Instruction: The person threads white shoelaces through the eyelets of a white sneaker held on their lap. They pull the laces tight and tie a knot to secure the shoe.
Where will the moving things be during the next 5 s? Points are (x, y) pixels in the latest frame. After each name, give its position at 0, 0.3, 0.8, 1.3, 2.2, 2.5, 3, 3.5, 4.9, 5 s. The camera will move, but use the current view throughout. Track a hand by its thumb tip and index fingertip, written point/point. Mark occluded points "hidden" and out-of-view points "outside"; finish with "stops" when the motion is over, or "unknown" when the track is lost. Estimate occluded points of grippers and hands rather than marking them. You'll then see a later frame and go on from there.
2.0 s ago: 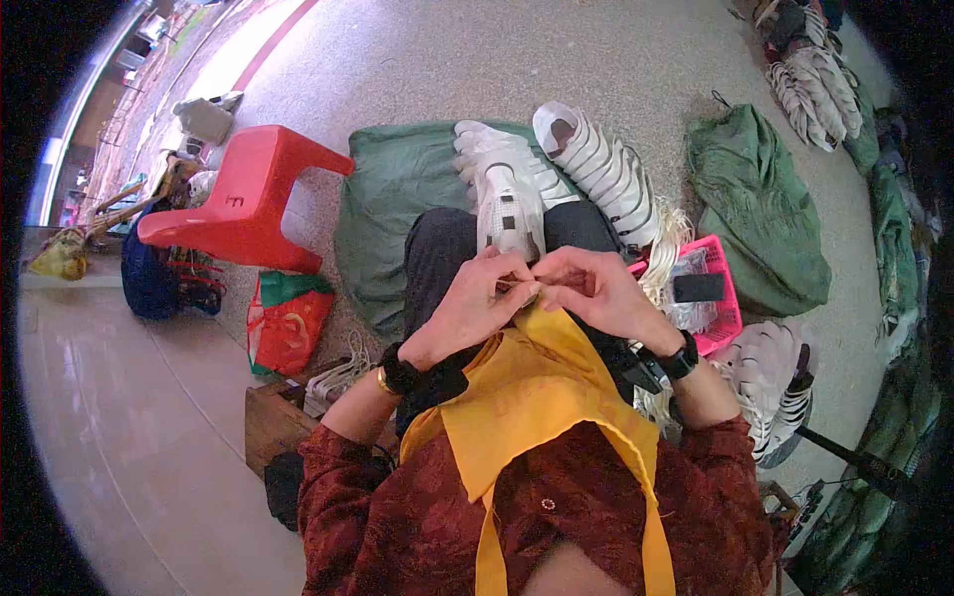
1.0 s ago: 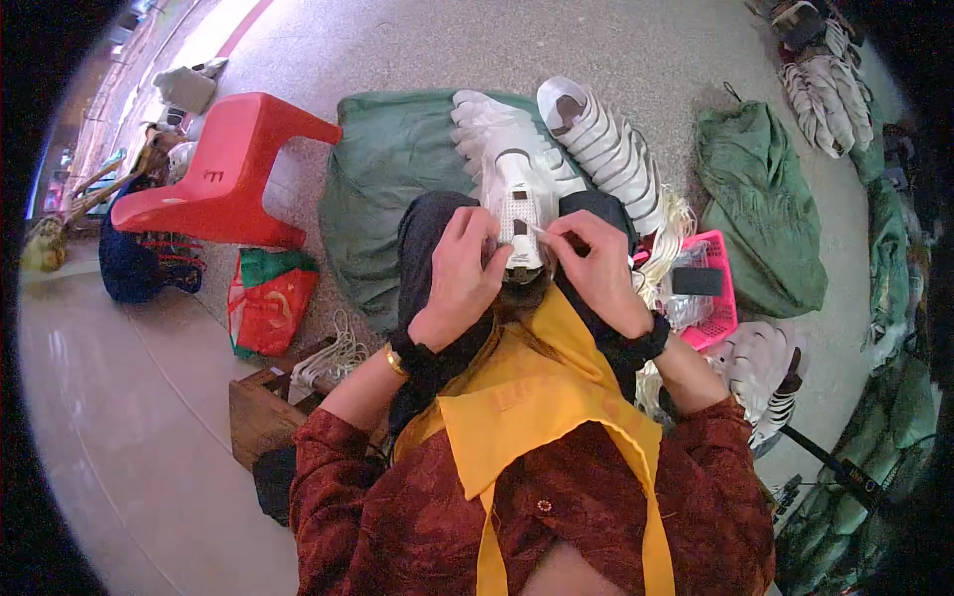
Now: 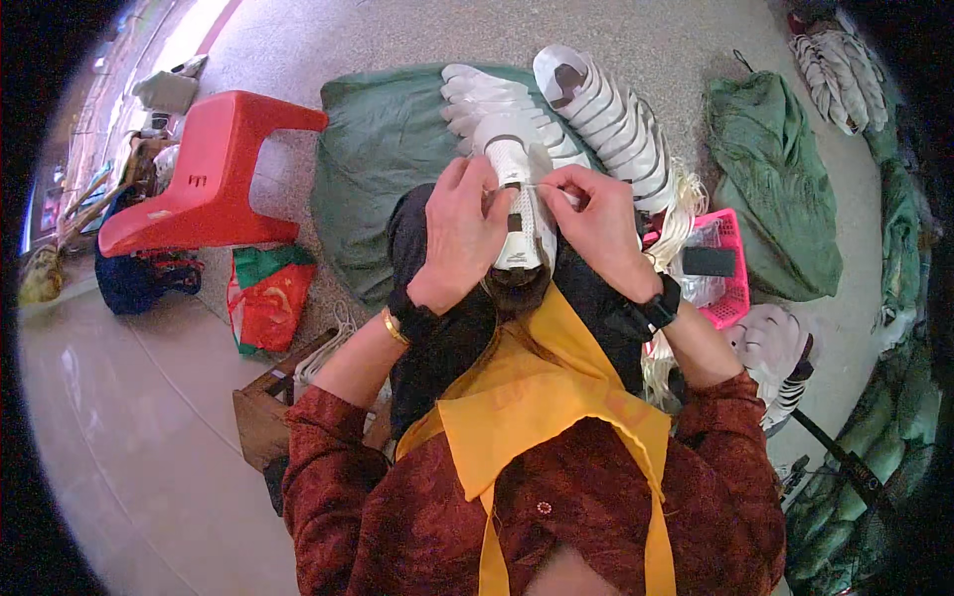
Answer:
white shoelace: (529, 185) (526, 185) (512, 185) (512, 185) (504, 186) (502, 185) (502, 187) (499, 186) (503, 184) (507, 182)
left hand: (508, 190)/(488, 186) (509, 189)/(490, 188) (498, 193)/(491, 187) (498, 191)/(493, 185) (397, 240)/(395, 232) (398, 232)/(394, 232) (385, 232)/(380, 225) (220, 248)/(218, 240) (162, 304)/(159, 304) (162, 289)/(160, 291)
right hand: (546, 190)/(550, 185) (544, 186)/(546, 184) (532, 187)/(535, 181) (529, 190)/(535, 184) (581, 190)/(577, 181) (574, 196)/(572, 187) (618, 210)/(614, 203) (688, 239)/(686, 235) (810, 263)/(807, 264) (812, 254)/(810, 257)

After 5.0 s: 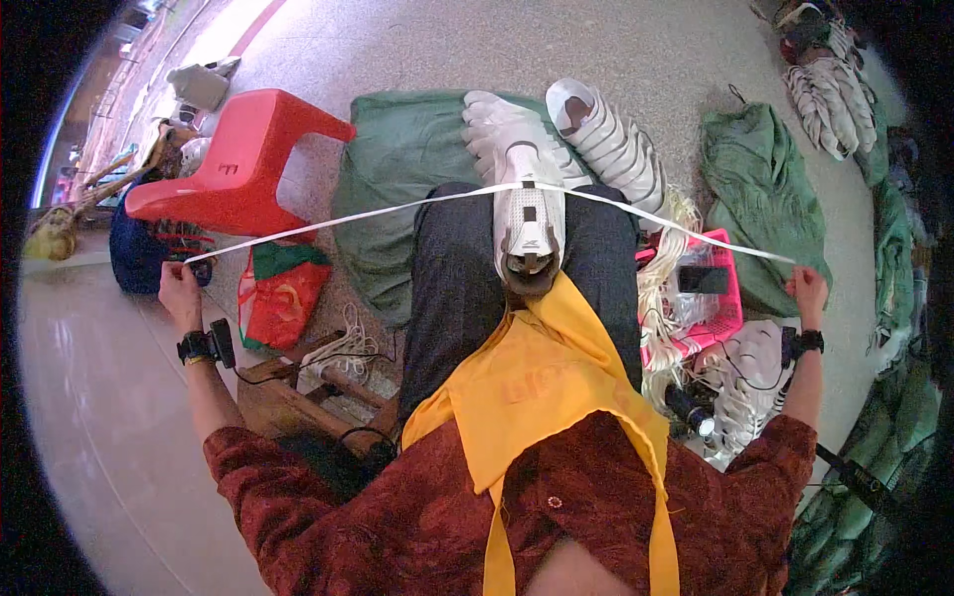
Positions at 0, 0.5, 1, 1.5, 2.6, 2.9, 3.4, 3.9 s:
left hand: (180, 262)/(177, 264) (378, 273)/(374, 276) (485, 209)/(481, 207) (492, 194)/(486, 193) (503, 186)/(495, 185) stops
right hand: (798, 266)/(796, 270) (699, 244)/(689, 244) (571, 198)/(569, 190) (558, 180)/(552, 174) (547, 178)/(554, 182) (548, 178)/(557, 182) (546, 181)/(555, 182) (546, 198)/(554, 182)

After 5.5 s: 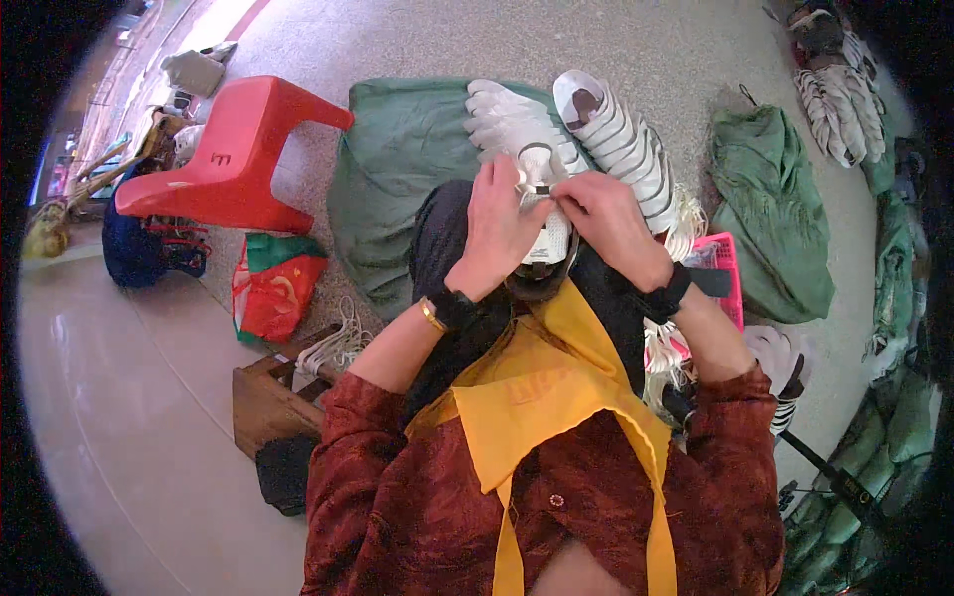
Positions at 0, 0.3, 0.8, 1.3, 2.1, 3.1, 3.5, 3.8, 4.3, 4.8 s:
white shoelace: (537, 191) (534, 191) (524, 194) (525, 191) (534, 252) (609, 222) (607, 210) (598, 201) (574, 206) (594, 163)
left hand: (544, 201)/(516, 176) (519, 214)/(512, 183) (518, 198)/(508, 177) (512, 193)/(509, 177) (513, 194)/(503, 186) (597, 237)/(594, 234) (595, 226)/(594, 232) (588, 222)/(584, 225) (525, 209)/(526, 173) (538, 201)/(534, 165)
right hand: (563, 202)/(559, 194) (562, 202)/(564, 193) (535, 202)/(537, 195) (533, 198)/(534, 190) (565, 301)/(572, 295) (641, 198)/(623, 184) (631, 186)/(610, 170) (612, 209)/(603, 198) (628, 177)/(627, 189) unknown

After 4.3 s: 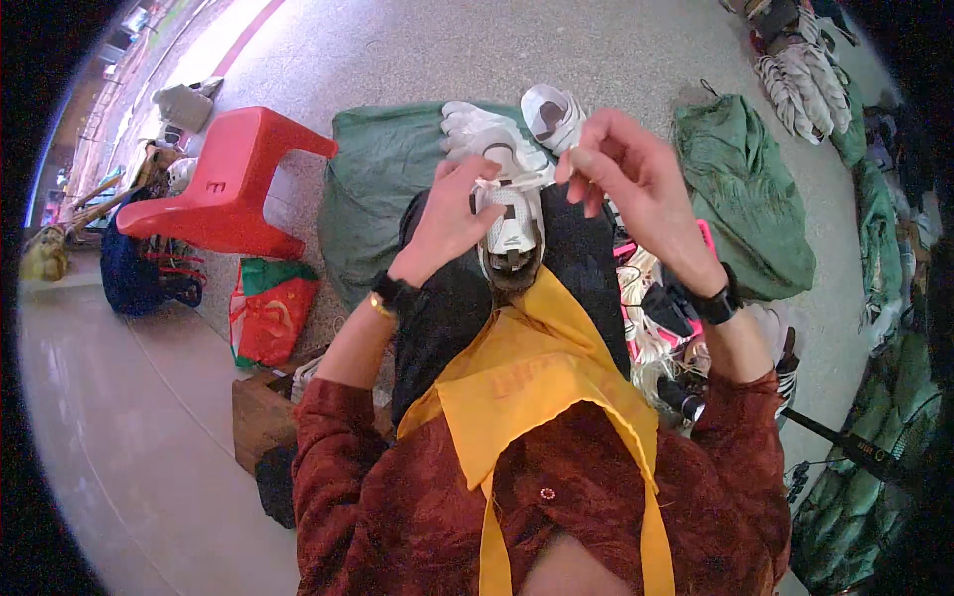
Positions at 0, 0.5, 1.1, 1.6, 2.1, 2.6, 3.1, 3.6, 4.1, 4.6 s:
white shoelace: (529, 182) (506, 109) (540, 127) (550, 133) (566, 148) (509, 195) (505, 201) stops
left hand: (497, 205)/(495, 173) (509, 200)/(502, 167) (492, 194)/(479, 172) (494, 186)/(486, 182) (512, 201)/(499, 191) (342, 240)/(338, 257) (333, 290)/(329, 284) (484, 192)/(478, 188) (487, 193)/(489, 179) (481, 181)/(484, 170)
right hand: (572, 151)/(573, 162) outside (817, 12)/(797, 3) (859, 151)/(844, 133) (890, 161)/(870, 133) (651, 235)/(645, 223) (568, 272)/(567, 265) (536, 192)/(535, 185) (529, 192)/(530, 183) (527, 190)/(526, 180)

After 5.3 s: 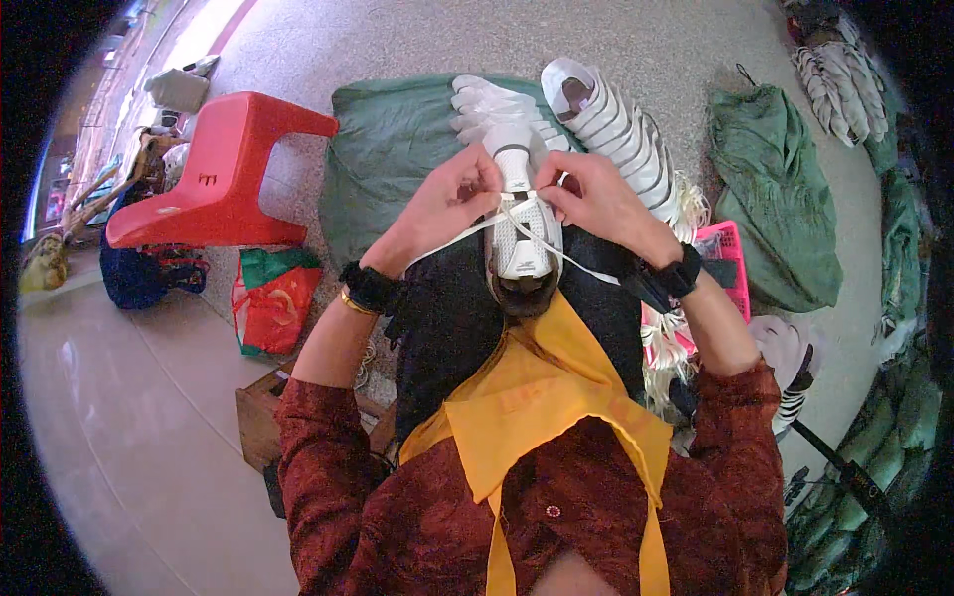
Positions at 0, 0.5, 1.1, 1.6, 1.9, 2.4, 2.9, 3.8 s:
left hand: (498, 201)/(493, 187) (501, 195)/(493, 185) (503, 205)/(494, 188) (490, 198)/(488, 184) (495, 205)/(490, 195) (495, 227)/(481, 223) (470, 236)/(458, 236) (476, 231)/(466, 237)
right hand: (548, 194)/(547, 190) (543, 186)/(548, 189) (547, 216)/(560, 203) (569, 243)/(576, 235) (600, 251)/(610, 248) (584, 244)/(585, 236) (602, 241)/(602, 236) (535, 201)/(539, 192)

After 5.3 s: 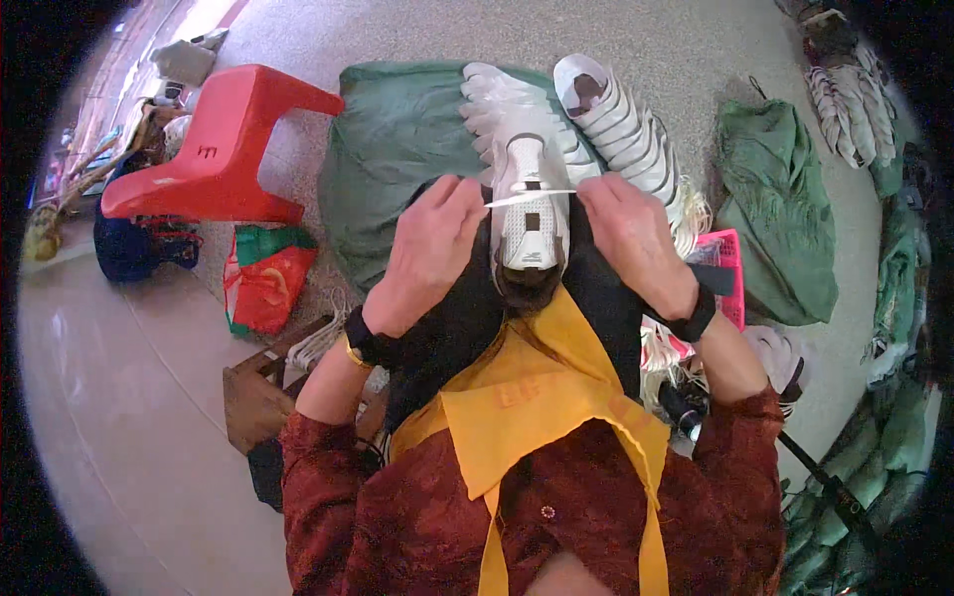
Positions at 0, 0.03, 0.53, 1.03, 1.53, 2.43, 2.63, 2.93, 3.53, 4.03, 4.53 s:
left hand: (483, 213)/(474, 211) (483, 213)/(473, 211) (470, 231)/(455, 229) (471, 223)/(462, 222) (445, 215)/(437, 215) (273, 243)/(266, 247) (239, 251)/(232, 252) (214, 261)/(208, 267) (210, 259)/(207, 260) (212, 238)/(206, 236) (196, 257)/(192, 256)
right hand: (597, 205)/(591, 196) (594, 213)/(588, 204) (599, 246)/(590, 233) (587, 259)/(574, 246) (616, 227)/(609, 216) (750, 277)/(750, 273) (763, 283)/(762, 279) (779, 291)/(777, 285) (777, 304)/(777, 301) (751, 289)/(754, 293) (766, 294)/(764, 297)

